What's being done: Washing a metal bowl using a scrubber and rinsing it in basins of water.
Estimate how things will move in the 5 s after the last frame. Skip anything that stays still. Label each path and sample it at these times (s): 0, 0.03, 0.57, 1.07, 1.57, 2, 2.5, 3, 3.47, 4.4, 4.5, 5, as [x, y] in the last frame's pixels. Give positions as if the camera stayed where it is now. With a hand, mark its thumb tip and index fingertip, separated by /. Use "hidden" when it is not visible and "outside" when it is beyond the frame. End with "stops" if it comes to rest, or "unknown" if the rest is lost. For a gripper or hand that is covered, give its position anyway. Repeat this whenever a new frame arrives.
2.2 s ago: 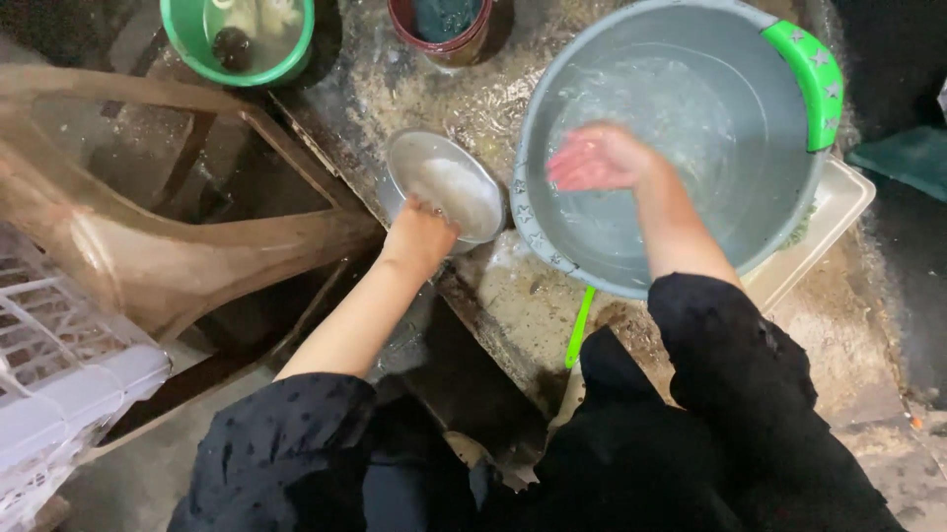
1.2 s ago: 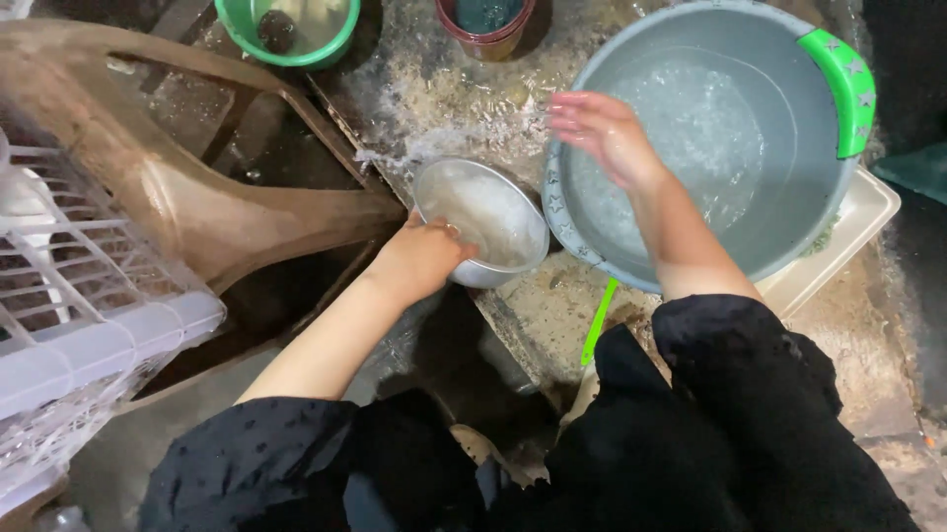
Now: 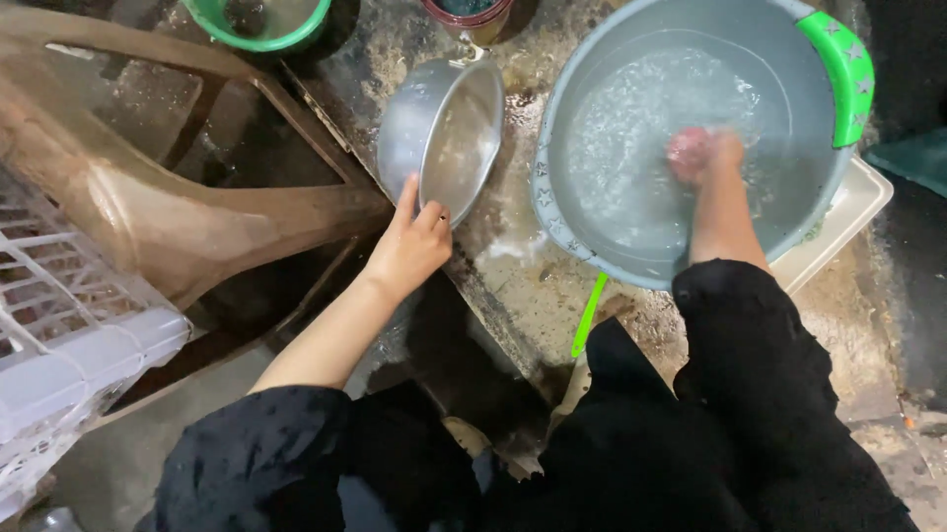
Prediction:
metal bowl: [441, 142] [446, 141] [431, 124] [417, 95] [439, 137] [460, 154] [470, 180] [471, 212] [466, 206] [397, 121] [373, 130] [326, 124]
green plastic ladle: [590, 310] [590, 310] [590, 310] [590, 310] [590, 310] [590, 310] [590, 310] [590, 310] [590, 310] [583, 310] [582, 306] [555, 255]
left hand: [434, 221]/[437, 223] [437, 219]/[438, 222] [441, 216]/[442, 212] [452, 183]/[453, 182] [426, 211]/[433, 218] [438, 214]/[451, 213] [441, 225]/[457, 223] [443, 259]/[450, 257] [446, 268]/[450, 271] [365, 145]/[360, 138] [320, 147]/[325, 135] [275, 194]/[310, 165]
right hand: [702, 128]/[690, 139] [677, 127]/[664, 135] [738, 122]/[723, 124] [519, 153]/[492, 138] [594, 133]/[573, 151] [682, 111]/[675, 109] [528, 165]/[504, 138] [633, 125]/[608, 136] [657, 94]/[652, 92] [576, 290]/[596, 300] [572, 283]/[589, 289] [540, 251]/[538, 240]

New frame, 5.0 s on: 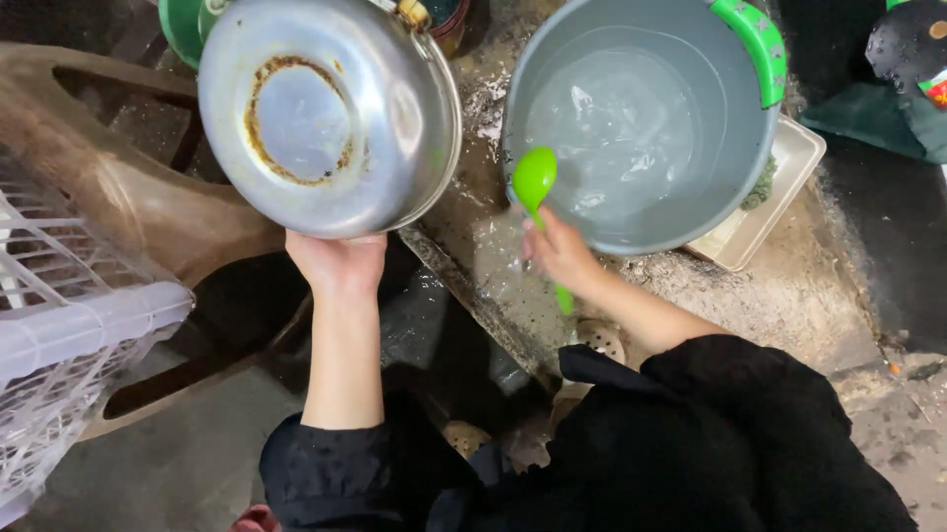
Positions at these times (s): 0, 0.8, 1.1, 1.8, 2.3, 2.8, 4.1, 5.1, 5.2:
metal bowl: [329, 115] [428, 225] [529, 234] [734, 336] [746, 314] stops
green plastic ladle: [543, 222] [707, 164] [743, 156] outside [691, 227] [512, 212] [438, 241] [417, 196] [428, 202]
green scrubber: [759, 185] [759, 185] [759, 185] [759, 185] [759, 185] hidden [438, 181] [761, 216] [775, 205]
left hand: [287, 182]/[314, 160] [457, 301]/[463, 304] [506, 310]/[508, 319] [677, 362]/[689, 364] [682, 233]/[676, 204] [515, 208]/[503, 175] [452, 205]/[455, 242] [413, 176]/[392, 156] [423, 167]/[413, 160]
right hand: [529, 227]/[526, 219] [702, 166]/[707, 159] [733, 166]/[739, 158] [935, 231]/[945, 231] [721, 224]/[717, 208] [735, 189]/[753, 183] [415, 178]/[416, 163] [745, 203]/[764, 202] [766, 197]/[812, 179]

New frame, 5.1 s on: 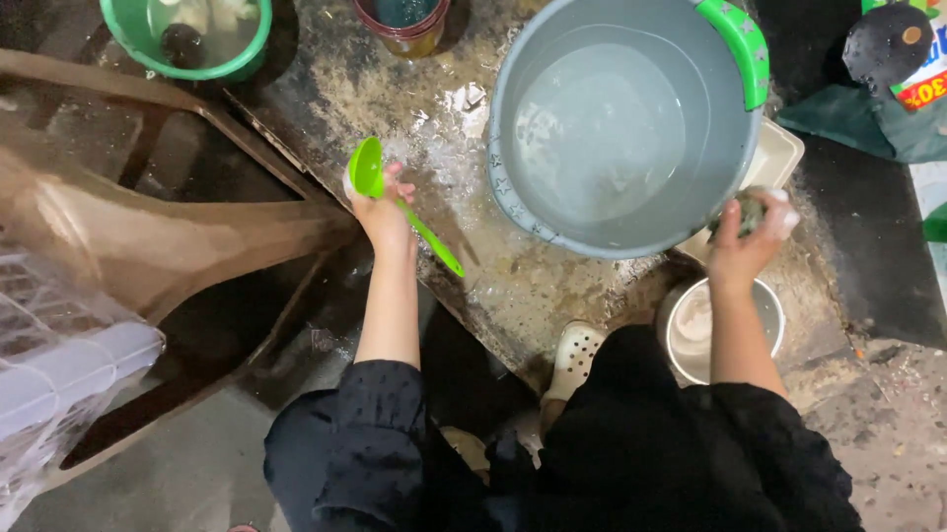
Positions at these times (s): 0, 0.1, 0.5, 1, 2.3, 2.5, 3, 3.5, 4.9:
green plastic ladle: [397, 201] [409, 207] [431, 210] [440, 189] [420, 187] [422, 191] [426, 198] [400, 187] [352, 181]
green scrubber: [744, 216] [755, 204] [744, 193] [744, 193] hidden hidden hidden hidden hidden
left hand: [392, 180]/[369, 159] [402, 171]/[391, 163] [423, 184]/[416, 172] [430, 163]/[412, 145] [434, 193]/[418, 159] [432, 199]/[420, 171] [440, 209]/[430, 185] [392, 165]/[417, 180] [425, 303]/[403, 225]
right hand: [727, 203]/[745, 202] [745, 195]/[788, 177] [661, 127]/[656, 128] [486, 146]/[473, 109] [522, 138]/[502, 147] [527, 135]/[508, 124] [498, 152]/[473, 156] [605, 128]/[592, 132] [462, 258]/[448, 212]

